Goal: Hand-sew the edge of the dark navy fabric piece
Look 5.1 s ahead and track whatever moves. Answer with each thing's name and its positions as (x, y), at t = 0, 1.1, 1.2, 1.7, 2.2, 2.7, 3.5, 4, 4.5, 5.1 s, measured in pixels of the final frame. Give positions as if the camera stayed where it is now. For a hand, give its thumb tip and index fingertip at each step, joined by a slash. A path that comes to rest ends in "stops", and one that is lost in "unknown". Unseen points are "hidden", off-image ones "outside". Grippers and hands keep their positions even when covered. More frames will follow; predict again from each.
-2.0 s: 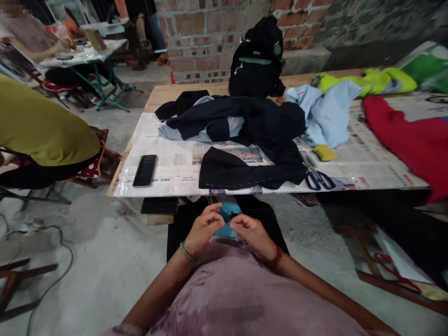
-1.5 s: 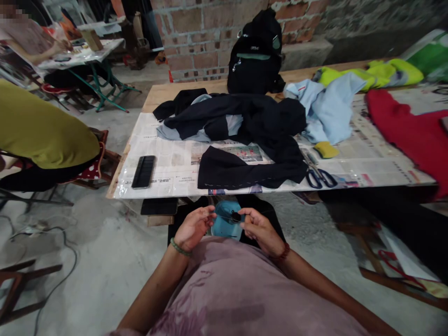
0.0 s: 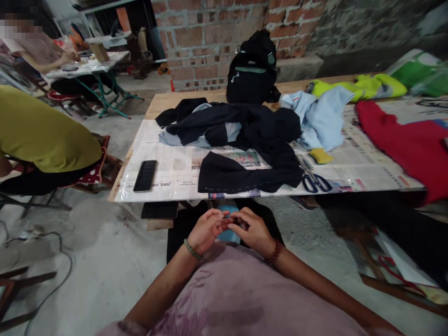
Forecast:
black thread spool: (234, 221) (236, 220) (236, 220) (236, 219) (236, 225) (249, 237) (245, 242) hidden hidden hidden
left hand: (223, 215)/(221, 217) (230, 227)/(230, 221) (229, 228)/(232, 222) (233, 229)/(232, 206) (237, 224)/(236, 230) (247, 234)/(245, 236) (248, 232)/(247, 233) (257, 221)/(254, 224) (261, 227)/(256, 228) unknown
right hand: (232, 224)/(228, 218) (241, 209)/(240, 212) (239, 210)/(239, 214) (236, 216)/(237, 220) (236, 215)/(237, 219) (269, 219)/(267, 219) (296, 215)/(295, 209) (318, 178)/(321, 174) (319, 194)/(316, 196) (338, 184)/(336, 187)

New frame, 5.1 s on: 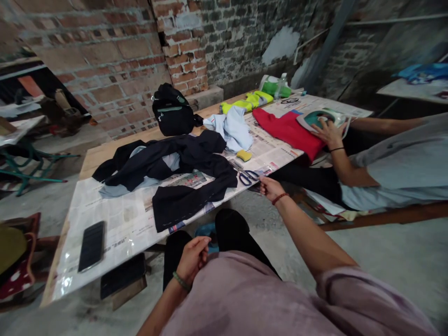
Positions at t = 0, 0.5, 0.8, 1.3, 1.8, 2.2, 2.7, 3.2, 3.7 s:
dark-handled scissors: (246, 175) (246, 175) (246, 175) (243, 177) (249, 199) (232, 238) (220, 241) stops

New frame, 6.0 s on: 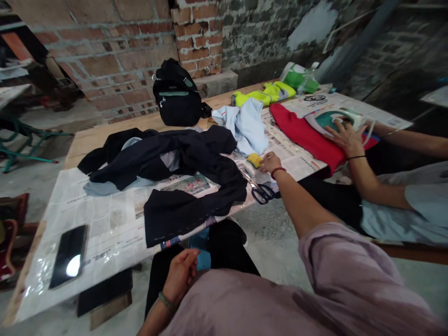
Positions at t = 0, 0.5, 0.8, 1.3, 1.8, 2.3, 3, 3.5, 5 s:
left hand: (198, 250)/(200, 255) (185, 249)/(188, 248) (168, 271)/(173, 268) (157, 296)/(163, 290) (151, 293)/(146, 274) (175, 301)/(179, 299) (174, 301)/(178, 291) (173, 301)/(176, 291) (176, 294)/(177, 294)
right hand: (262, 160)/(263, 158) (225, 208)/(225, 208) (168, 300)/(171, 297) (168, 305)/(171, 301) (172, 288)/(176, 284) (172, 291)/(175, 285) (180, 289)/(171, 279) (183, 277)/(174, 266) (176, 289)/(179, 284)

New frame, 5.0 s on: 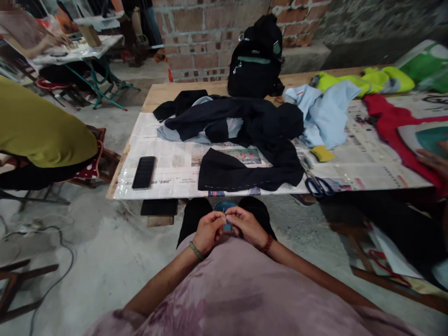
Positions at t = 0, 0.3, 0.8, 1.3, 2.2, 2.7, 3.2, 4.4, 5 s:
sewing needle: (224, 212) (225, 212) (222, 211) (226, 218) (223, 216) (225, 218) (224, 216) (222, 214) (229, 220)
right hand: (227, 216)/(226, 215) (228, 214)/(229, 217) (227, 218)/(230, 221) (228, 225)/(230, 226) (228, 220)/(227, 222) (228, 222)/(230, 226) (227, 217)/(227, 227) (237, 204)/(227, 212) (237, 205)/(228, 213)

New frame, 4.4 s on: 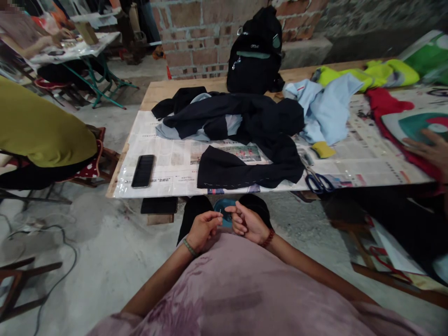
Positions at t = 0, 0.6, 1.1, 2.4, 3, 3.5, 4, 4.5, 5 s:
sewing needle: (221, 212) (228, 218) (228, 218) (224, 212) stops
right hand: (236, 202)/(226, 210) (236, 202)/(227, 210) (235, 202)/(226, 211) (229, 217)/(227, 213) (232, 213)/(230, 216) (230, 215)/(230, 219) (229, 217)/(227, 220) (229, 216)/(228, 219) (232, 213)/(229, 216)

